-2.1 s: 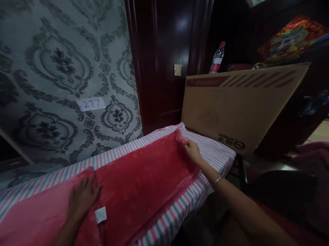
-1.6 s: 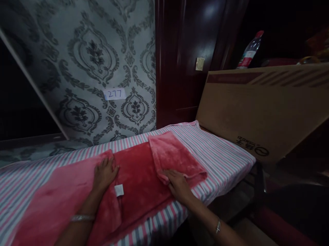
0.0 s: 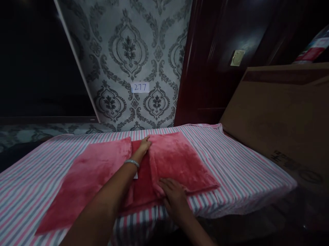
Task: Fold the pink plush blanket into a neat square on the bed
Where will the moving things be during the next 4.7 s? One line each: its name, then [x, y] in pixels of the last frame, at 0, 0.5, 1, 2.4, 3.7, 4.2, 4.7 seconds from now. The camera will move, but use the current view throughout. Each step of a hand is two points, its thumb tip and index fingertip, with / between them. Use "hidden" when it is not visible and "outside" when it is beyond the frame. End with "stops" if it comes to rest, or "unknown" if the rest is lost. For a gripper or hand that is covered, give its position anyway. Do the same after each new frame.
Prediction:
pink plush blanket: [140, 176] [141, 174] [134, 168] [137, 173] [133, 173] [135, 171] [138, 174]
left hand: [152, 143]/[151, 136] [150, 144]/[151, 138] [167, 153]/[163, 143] [162, 143]/[158, 136] [169, 172]/[167, 156] [172, 185]/[172, 165] [161, 189]/[164, 180]
right hand: [168, 200]/[155, 183] [158, 202]/[151, 187] [183, 163]/[185, 153] [172, 137]/[173, 133] [180, 158]/[179, 149] [179, 166]/[178, 155] [187, 175]/[183, 168]

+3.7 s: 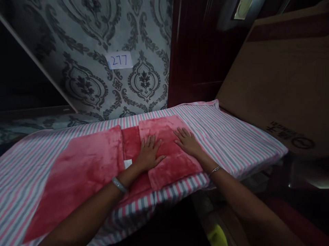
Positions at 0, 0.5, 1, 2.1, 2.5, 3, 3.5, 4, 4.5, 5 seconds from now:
left hand: [165, 156]/[161, 140] [168, 169]/[167, 150] [157, 176]/[159, 166] [155, 172]/[158, 165] [153, 164]/[158, 156] [152, 164]/[156, 160] [152, 167]/[158, 164] [154, 174]/[158, 170] [161, 186]/[164, 180] [155, 172]/[159, 170]
right hand: [175, 141]/[174, 132] [174, 149]/[173, 138] [183, 157]/[178, 150] [183, 170]/[178, 161] [183, 169]/[178, 158] [185, 158]/[180, 157] [198, 155]/[191, 153] [185, 170]/[179, 159] [177, 152]/[172, 151] [172, 162]/[162, 154]

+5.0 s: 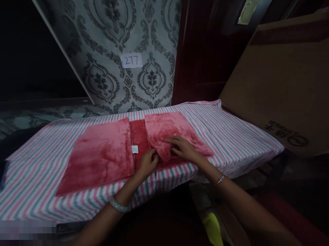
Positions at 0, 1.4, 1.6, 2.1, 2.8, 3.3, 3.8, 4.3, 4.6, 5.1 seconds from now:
left hand: [157, 156]/[160, 155] [152, 157]/[159, 149] [151, 156]/[158, 149] [151, 158]/[159, 152] [151, 158]/[158, 151] [152, 153]/[158, 147] [153, 160]/[159, 155] [152, 162]/[159, 158] [151, 165]/[158, 161] [154, 162]/[160, 154]
right hand: [172, 149]/[164, 141] [169, 158]/[165, 151] [175, 160]/[169, 156] [168, 165]/[164, 159] [185, 157]/[180, 154] [182, 154]/[180, 144] [187, 155]/[182, 151] [190, 158]/[181, 151] [181, 157]/[177, 150] [159, 161]/[153, 152]

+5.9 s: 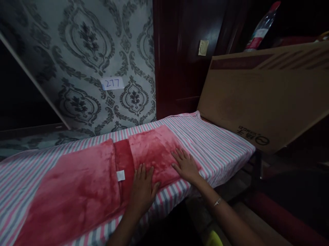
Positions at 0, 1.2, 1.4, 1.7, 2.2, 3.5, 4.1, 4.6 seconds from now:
left hand: [155, 180]/[153, 167] [159, 147]/[152, 139] [156, 148]/[148, 141] [156, 150]/[148, 142] [156, 151]/[149, 143] [146, 142]/[138, 137] [147, 141]/[140, 137] [150, 182]/[151, 172]
right hand: [171, 163]/[170, 152] [151, 174]/[151, 163] [154, 174]/[151, 164] [157, 140]/[156, 134] unknown

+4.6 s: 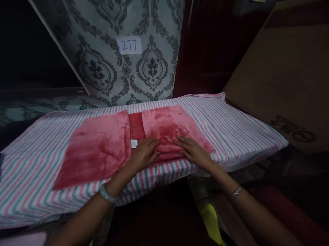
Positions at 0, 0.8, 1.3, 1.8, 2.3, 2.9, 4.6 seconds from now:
left hand: [159, 153]/[161, 144] [149, 166]/[159, 153] [120, 166]/[117, 152] [128, 174]/[127, 160] [59, 180]/[51, 172] [61, 176]/[50, 172] [83, 159]/[87, 149]
right hand: [179, 151]/[173, 142] [163, 167]/[161, 150] [163, 163]/[162, 147] [127, 172]/[120, 155] [126, 177]/[122, 160] [126, 176]/[123, 158] [95, 106]/[97, 107]

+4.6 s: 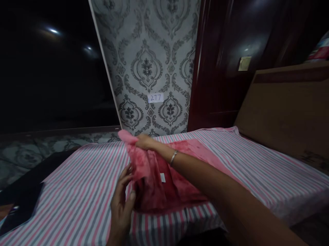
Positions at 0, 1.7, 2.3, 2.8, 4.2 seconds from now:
pink plush blanket: [167, 176] [201, 164] [172, 179] [171, 178] [166, 180]
left hand: [134, 187]/[134, 177] [187, 174]/[175, 163] [142, 184]/[145, 183] [160, 188]/[153, 181] [139, 163]/[134, 160]
right hand: [138, 140]/[140, 141] [219, 155]/[216, 152] [190, 185]/[185, 179] [196, 172]/[192, 168] [201, 169]/[193, 159]

